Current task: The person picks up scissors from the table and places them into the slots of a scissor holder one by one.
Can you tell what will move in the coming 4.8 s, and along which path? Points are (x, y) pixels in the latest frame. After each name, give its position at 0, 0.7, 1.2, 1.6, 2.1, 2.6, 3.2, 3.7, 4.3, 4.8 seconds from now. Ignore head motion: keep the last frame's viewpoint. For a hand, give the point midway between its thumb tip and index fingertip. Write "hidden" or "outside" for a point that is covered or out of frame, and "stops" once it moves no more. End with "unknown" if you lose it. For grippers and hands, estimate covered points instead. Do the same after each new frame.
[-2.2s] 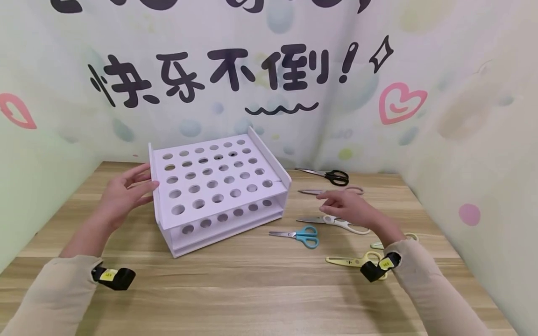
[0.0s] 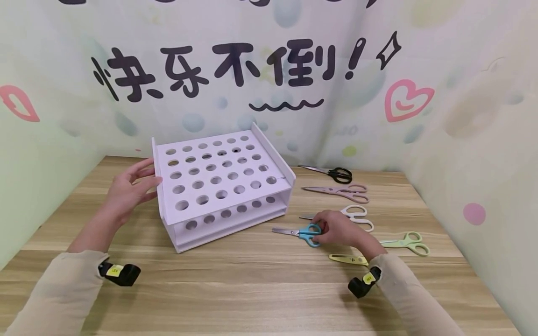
blue-handled scissors: (301, 233) (302, 230) (301, 222) (299, 219) (296, 212) (293, 192) (291, 165) (285, 152) (273, 152) (268, 157)
right hand: (311, 233) (312, 226) (311, 213) (307, 210) (303, 201) (299, 183) (298, 154) (291, 139) (276, 139) (267, 146)

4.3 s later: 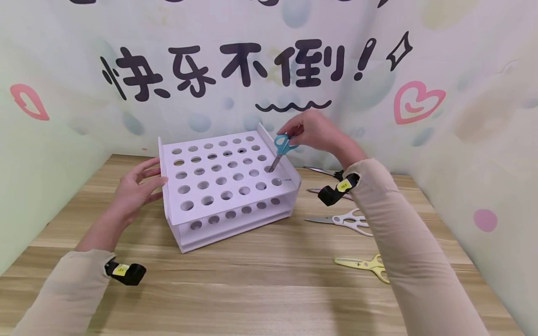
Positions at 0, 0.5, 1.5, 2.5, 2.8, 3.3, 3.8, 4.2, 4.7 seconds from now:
blue-handled scissors: (280, 153) (274, 158) (268, 167) stops
right hand: (283, 140) (274, 147) (265, 161) (268, 157) (279, 154) (302, 159) (327, 173) (344, 186) (362, 207)

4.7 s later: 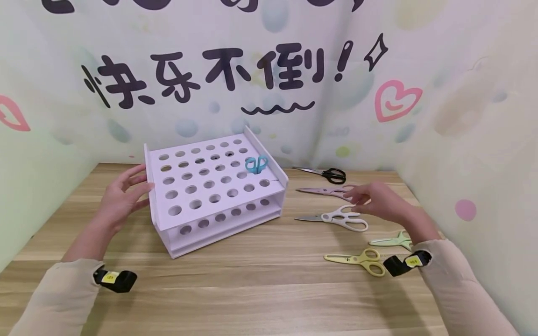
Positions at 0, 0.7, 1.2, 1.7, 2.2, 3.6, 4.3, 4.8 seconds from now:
yellow scissors: (358, 260) (358, 260) (358, 260) (358, 260) (359, 259) (365, 256) (362, 249) (347, 240)
right hand: (347, 203) (367, 232) (372, 248) (375, 254) (370, 255) (376, 248) (374, 236) (360, 227)

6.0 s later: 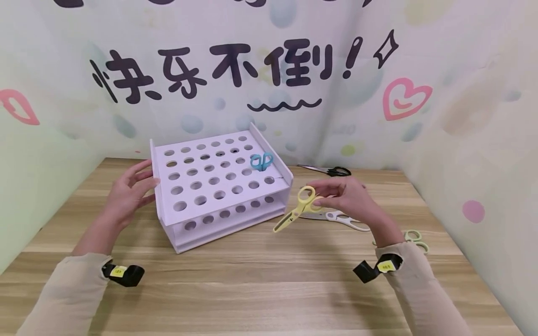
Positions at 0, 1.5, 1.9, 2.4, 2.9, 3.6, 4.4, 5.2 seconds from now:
yellow scissors: (298, 211) (255, 160) (246, 156) (238, 160) (234, 165) (232, 168) (229, 171) (228, 172)
right hand: (309, 196) (264, 142) (251, 139) (239, 145) (232, 153) (229, 158) (225, 162) (225, 164)

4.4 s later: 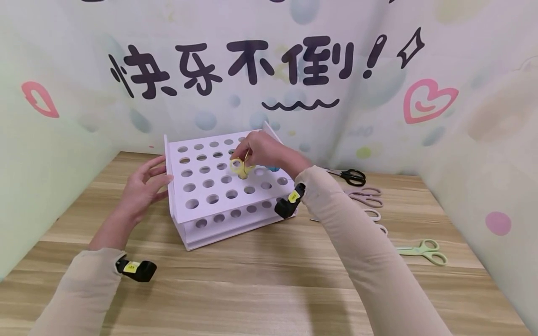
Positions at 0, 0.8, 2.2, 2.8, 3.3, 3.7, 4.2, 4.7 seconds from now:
right hand: (238, 161) (238, 163) (300, 152) (321, 163) (337, 173) (349, 182) (360, 195) (374, 209)

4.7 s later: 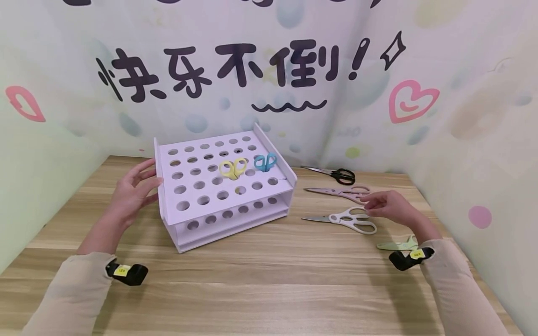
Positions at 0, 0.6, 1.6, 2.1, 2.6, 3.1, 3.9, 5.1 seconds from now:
white kitchen scissors: (340, 219) (340, 219) (340, 218) (339, 217) (341, 219) (344, 219) (347, 219) (332, 211)
right hand: (363, 207) (367, 216) (362, 215) (362, 215) (365, 213) (368, 211) (373, 200) (353, 182)

